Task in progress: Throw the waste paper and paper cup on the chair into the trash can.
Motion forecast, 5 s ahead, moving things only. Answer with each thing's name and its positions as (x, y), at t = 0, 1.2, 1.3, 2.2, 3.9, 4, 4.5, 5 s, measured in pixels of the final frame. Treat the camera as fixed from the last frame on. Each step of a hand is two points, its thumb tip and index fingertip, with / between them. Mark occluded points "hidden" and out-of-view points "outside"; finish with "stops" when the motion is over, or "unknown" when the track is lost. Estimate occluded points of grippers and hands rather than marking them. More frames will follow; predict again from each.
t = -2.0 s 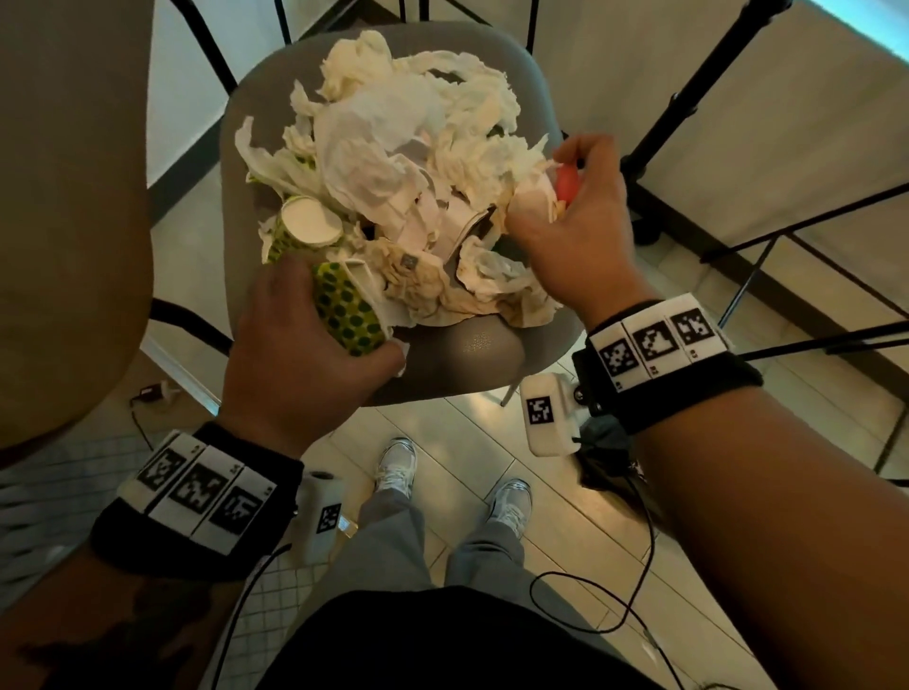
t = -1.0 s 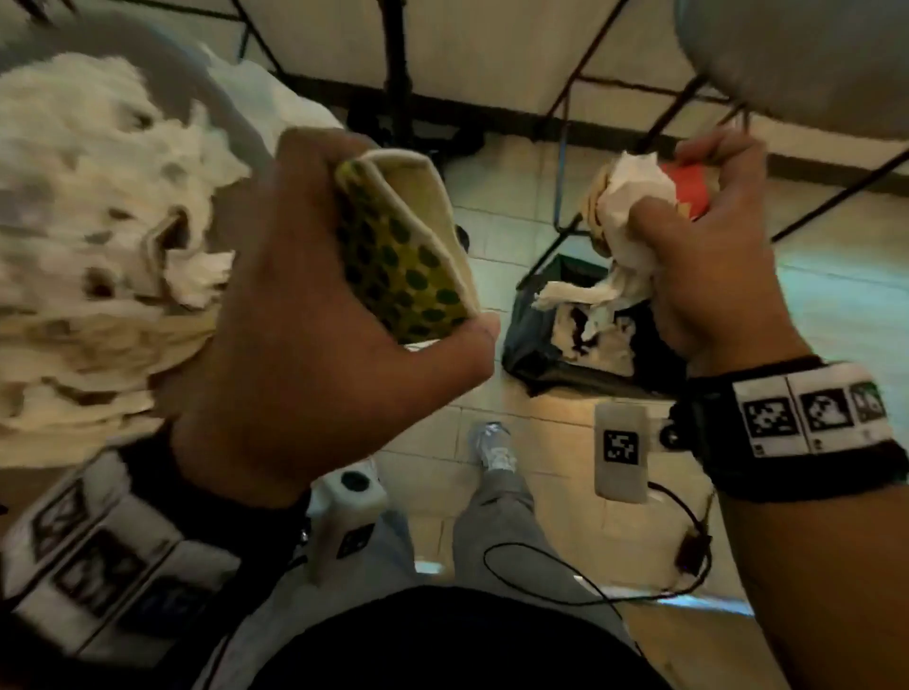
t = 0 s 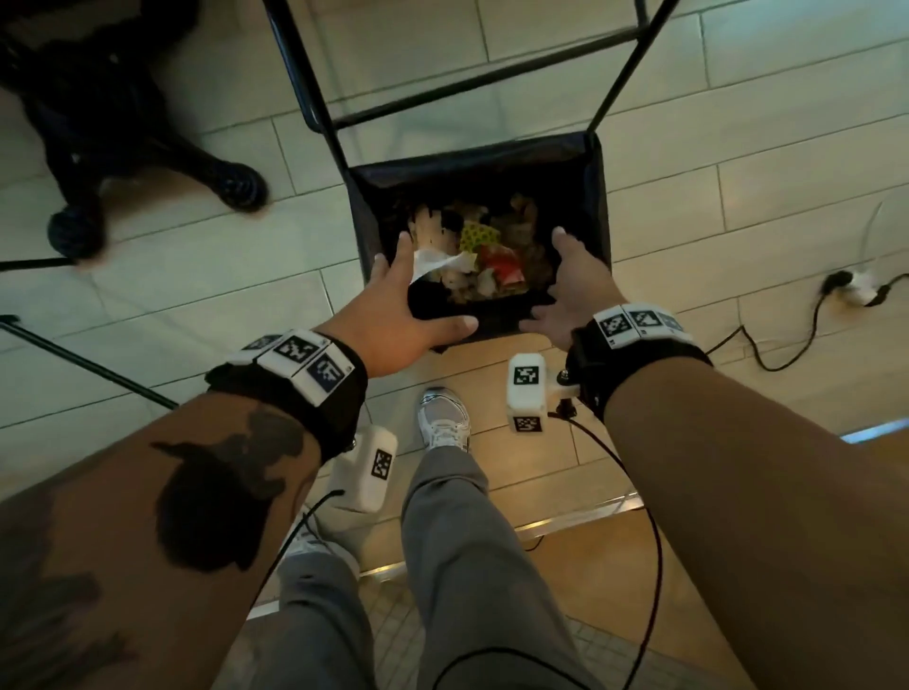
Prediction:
crumpled white and beige napkin: hidden hidden hidden hidden hidden outside (442, 263) (438, 258)
white napkin with brown paper: hidden hidden hidden hidden hidden (316, 374) (535, 230) (486, 230)

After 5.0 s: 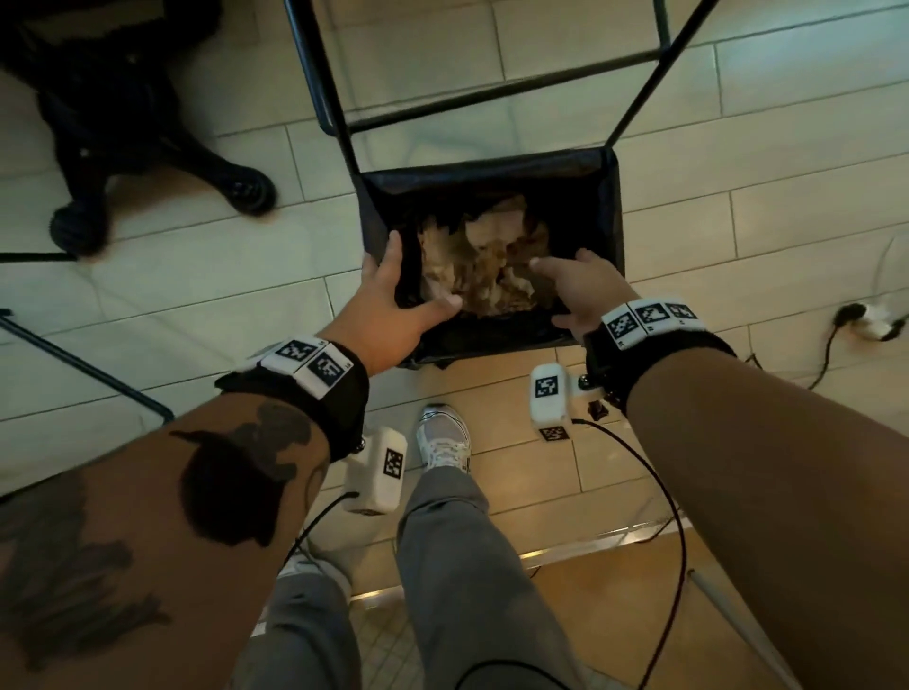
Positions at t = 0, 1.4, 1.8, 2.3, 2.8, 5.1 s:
long ragged white tissue: hidden hidden hidden outside hidden (468, 259)

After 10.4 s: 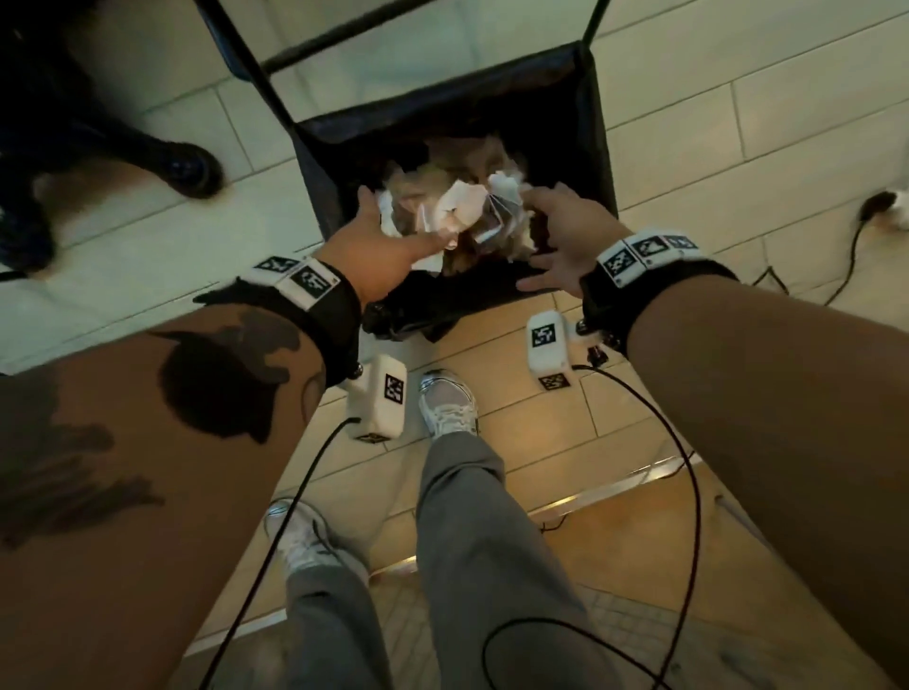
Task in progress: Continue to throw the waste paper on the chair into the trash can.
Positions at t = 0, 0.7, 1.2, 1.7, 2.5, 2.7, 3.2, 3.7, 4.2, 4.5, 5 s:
torn white tissue: hidden hidden hidden hidden hidden hidden (338, 209) (387, 226) hidden hidden hidden
right hand: (514, 199)/(542, 192) outside unknown

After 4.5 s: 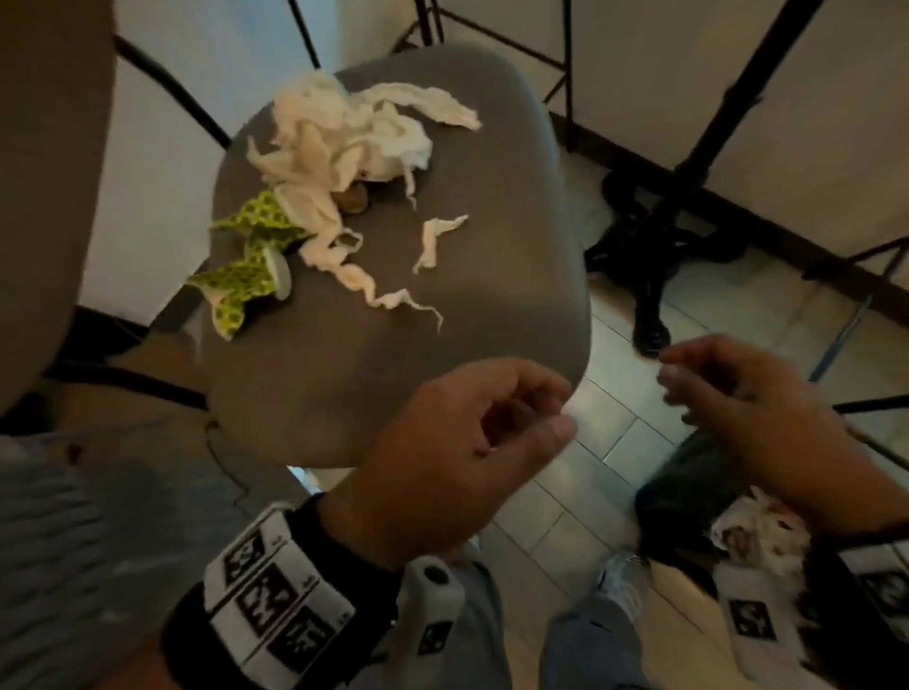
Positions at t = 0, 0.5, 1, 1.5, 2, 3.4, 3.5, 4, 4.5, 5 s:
green dotted paper cup: (243, 285) (243, 285) (293, 267) (290, 281) (435, 322) (756, 524) stops
crumpled white paper with black print: (391, 142) (391, 142) (391, 142) (420, 154) (812, 337) (863, 576) (863, 576) hidden hidden hidden
green dotted paper cup with tissue: (273, 215) (273, 215) (273, 215) (273, 215) (273, 215) (273, 215) (273, 215) (273, 215) (273, 215) (306, 189)
folded white napkin: (320, 131) (320, 131) (320, 131) (327, 150) (508, 246) (508, 246) (508, 246) (508, 246) (498, 289) (491, 319)
left hand: (570, 422)/(573, 394) (294, 298)/(196, 217) (293, 278)/(237, 236) (277, 291)/(233, 248) (491, 352)/(461, 294) (866, 554)/(787, 502) (836, 573)/(792, 538) (516, 427)/(516, 389) (373, 260)/(279, 153) (338, 212)/(300, 162)
right hand: (666, 378)/(655, 368) (333, 175)/(372, 58) (397, 188)/(394, 115) (424, 209)/(426, 142) (773, 426)/(800, 330) (853, 647)/(862, 637) (831, 643)/(840, 635) (639, 385)/(640, 333) (407, 291)/(388, 230) (423, 265)/(434, 263)

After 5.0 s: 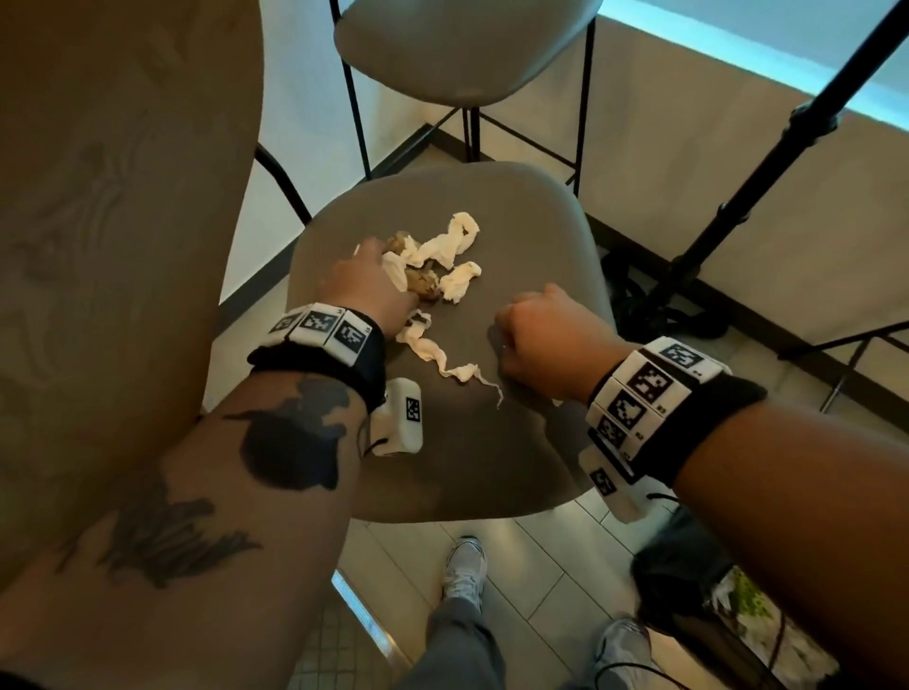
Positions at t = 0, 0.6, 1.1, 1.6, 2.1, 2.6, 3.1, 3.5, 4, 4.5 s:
green dotted paper cup with tissue: (389, 270) (443, 266) (855, 530) (774, 602) (740, 595) stops
folded white napkin: (551, 396) (699, 402) outside outside (850, 632) hidden hidden hidden hidden hidden
crumpled brown paper with tissue scraps: (425, 277) (425, 277) (425, 277) (425, 277) (425, 277) (425, 277) (425, 277) (396, 269) (492, 249) (664, 276)
small twisted tissue strip: (449, 364) (449, 364) (449, 364) (449, 364) (449, 364) (449, 364) (449, 364) (449, 364) (449, 364) (575, 348)
left hand: (417, 293)/(385, 248) (498, 282)/(462, 238) outside (889, 633)/(835, 604) (864, 598)/(787, 562) (897, 627)/(873, 589) (485, 373)/(459, 323) (428, 337)/(356, 274) (503, 337)/(461, 282) (580, 349)/(574, 358)
right hand: (495, 346)/(502, 344) (653, 371)/(663, 371) outside (908, 688)/outside outside (839, 612)/(837, 622) (537, 304)/(540, 257) (405, 305)/(385, 234) (493, 263)/(489, 252) (654, 294)/(659, 283)

